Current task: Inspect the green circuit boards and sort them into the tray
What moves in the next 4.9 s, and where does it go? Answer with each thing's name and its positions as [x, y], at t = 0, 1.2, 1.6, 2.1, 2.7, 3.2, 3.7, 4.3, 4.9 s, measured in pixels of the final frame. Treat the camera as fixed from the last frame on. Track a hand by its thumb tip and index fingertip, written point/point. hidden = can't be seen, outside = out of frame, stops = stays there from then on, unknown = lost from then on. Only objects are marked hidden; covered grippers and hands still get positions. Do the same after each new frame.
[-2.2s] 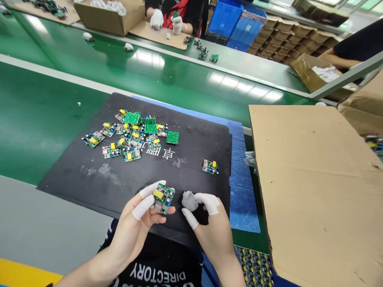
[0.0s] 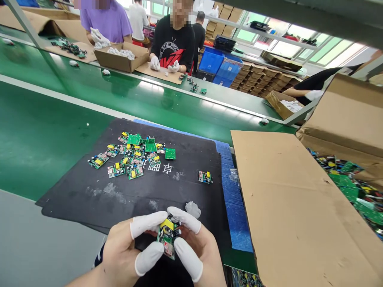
green circuit board with yellow transformer: [168, 234] [164, 260] [164, 266] [160, 272] [165, 265] [162, 245] [165, 251] [165, 257] [163, 261]
left hand: [167, 239]/[167, 214] [169, 282]/[177, 231] outside/[179, 235] [172, 251]/[174, 247] [169, 271]/[173, 244] [154, 260]/[172, 245] [161, 268]/[173, 236] [156, 262]/[167, 257] [167, 249]/[172, 278]
right hand: [173, 238]/[169, 209] [171, 251]/[161, 223] [170, 256]/[162, 237] [168, 267]/[164, 268] [174, 265]/[161, 239] [179, 258]/[181, 236] [176, 255]/[171, 239] [160, 266]/[164, 263] unknown

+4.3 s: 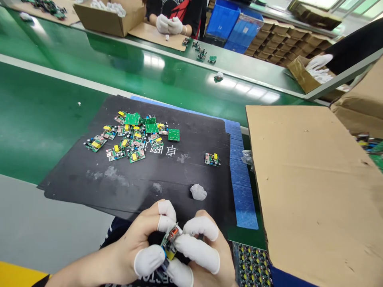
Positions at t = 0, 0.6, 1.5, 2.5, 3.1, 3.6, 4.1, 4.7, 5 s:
green circuit board with yellow transformer: [171, 243] [169, 249] [165, 242] [166, 249] [168, 245] [155, 219] [162, 225] [164, 249] [163, 247]
left hand: [161, 254]/[173, 242] [172, 240]/[178, 262] [174, 225]/[172, 258] [176, 225]/[177, 258] [179, 220]/[178, 259] [160, 197]/[163, 226] [166, 203]/[172, 231] [156, 245]/[176, 248] [157, 261]/[173, 232]

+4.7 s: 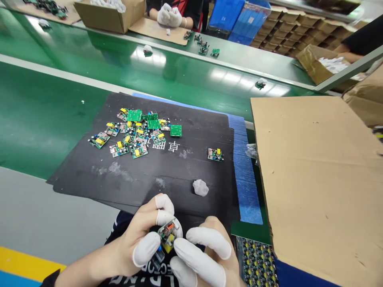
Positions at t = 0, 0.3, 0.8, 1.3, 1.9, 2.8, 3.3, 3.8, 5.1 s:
green circuit board with yellow transformer: [166, 240] [166, 238] [164, 240] [162, 243] [165, 241] [160, 229] [155, 203] [168, 203] [182, 211]
left hand: [159, 235]/[179, 240] [160, 250]/[176, 224] [161, 236]/[167, 220] [161, 234]/[168, 228] [165, 226]/[168, 220] [159, 239]/[171, 209] [145, 194]/[163, 195] [162, 201]/[177, 192] [169, 212]/[176, 199]
right hand: [184, 247]/[178, 248] [179, 246]/[178, 247] [183, 250]/[171, 246] [182, 251]/[175, 241] [182, 256]/[173, 243] [193, 241]/[186, 228] [205, 190]/[200, 185] [185, 221]/[185, 205] [186, 218]/[191, 196]

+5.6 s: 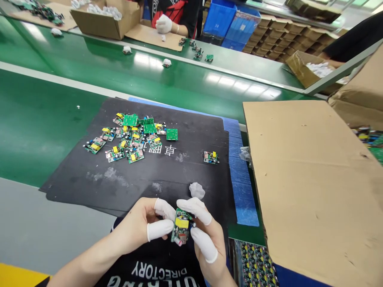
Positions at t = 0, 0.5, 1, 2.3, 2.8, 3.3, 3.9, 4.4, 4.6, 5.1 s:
green circuit board with yellow transformer: [182, 226] [181, 220] [180, 217] [220, 185] [194, 141] [165, 141] stops
green circuit board with yellow transformer: [211, 157] [211, 157] [211, 157] [211, 157] [211, 157] [210, 157] [176, 209] [170, 215] [173, 219] [169, 237]
left hand: [178, 226]/[177, 226] [173, 225]/[177, 222] [172, 219]/[171, 219] [182, 180]/[181, 179] [131, 187]/[138, 177] [135, 190]/[141, 178] [168, 213]/[167, 187] [166, 221]/[163, 198] [159, 230]/[164, 199] [155, 213]/[161, 217]
right hand: [192, 224]/[180, 203] [193, 222]/[179, 200] [191, 217]/[178, 196] [221, 190]/[225, 176] [198, 144]/[193, 129] [206, 157]/[211, 144] [175, 210]/[185, 179] [174, 223]/[177, 189] [174, 233]/[174, 198] [178, 242]/[164, 211]

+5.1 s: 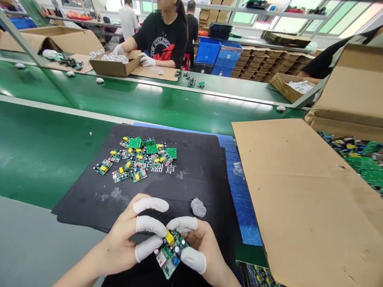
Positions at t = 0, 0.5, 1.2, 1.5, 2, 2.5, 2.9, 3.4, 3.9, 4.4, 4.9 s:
green circuit board with yellow transformer: [171, 252] [170, 244] [171, 244] [193, 231] [198, 225] [194, 233] [185, 230] [179, 227] [174, 222] stops
left hand: [157, 230]/[163, 233] [158, 228]/[163, 234] [158, 229]/[158, 234] [175, 206]/[179, 209] [189, 212]/[201, 209] [186, 229]/[196, 218] [164, 243]/[171, 215] [167, 223]/[172, 212] [175, 226]/[175, 211] [173, 226]/[171, 217] [175, 226]/[171, 215]
right hand: [178, 257]/[166, 228] [177, 240]/[168, 222] [180, 234]/[171, 222] [201, 221]/[187, 217] [208, 214]/[192, 218] [206, 230]/[191, 216] [195, 242]/[197, 214] [182, 239]/[186, 218] [180, 232]/[179, 219] [176, 233]/[176, 221] [177, 232]/[180, 217]

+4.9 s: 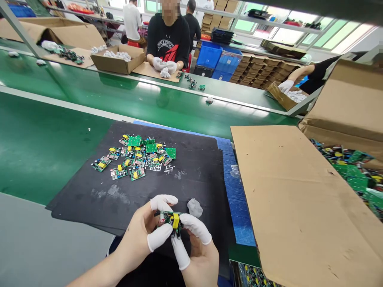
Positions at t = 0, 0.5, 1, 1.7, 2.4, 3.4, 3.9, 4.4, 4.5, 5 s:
green circuit board with yellow transformer: [172, 222] [168, 223] [171, 224] [173, 220] [170, 227] [195, 220] [194, 221] [185, 226] [187, 228] [185, 224]
left hand: [173, 224]/[170, 213] [172, 226]/[168, 221] [172, 222]/[168, 219] [164, 217]/[172, 207] [160, 215]/[169, 210] [180, 208]/[191, 200] [189, 205]/[197, 200] [184, 203]/[194, 199] [183, 204]/[194, 196] [176, 235]/[181, 210]
right hand: [175, 230]/[178, 216] [176, 234]/[175, 222] [177, 232]/[175, 219] [177, 231]/[181, 208] [177, 235]/[178, 210] [196, 229]/[203, 207] [197, 230]/[203, 205] [187, 237]/[197, 212] [190, 238]/[198, 214] [185, 239]/[198, 212]

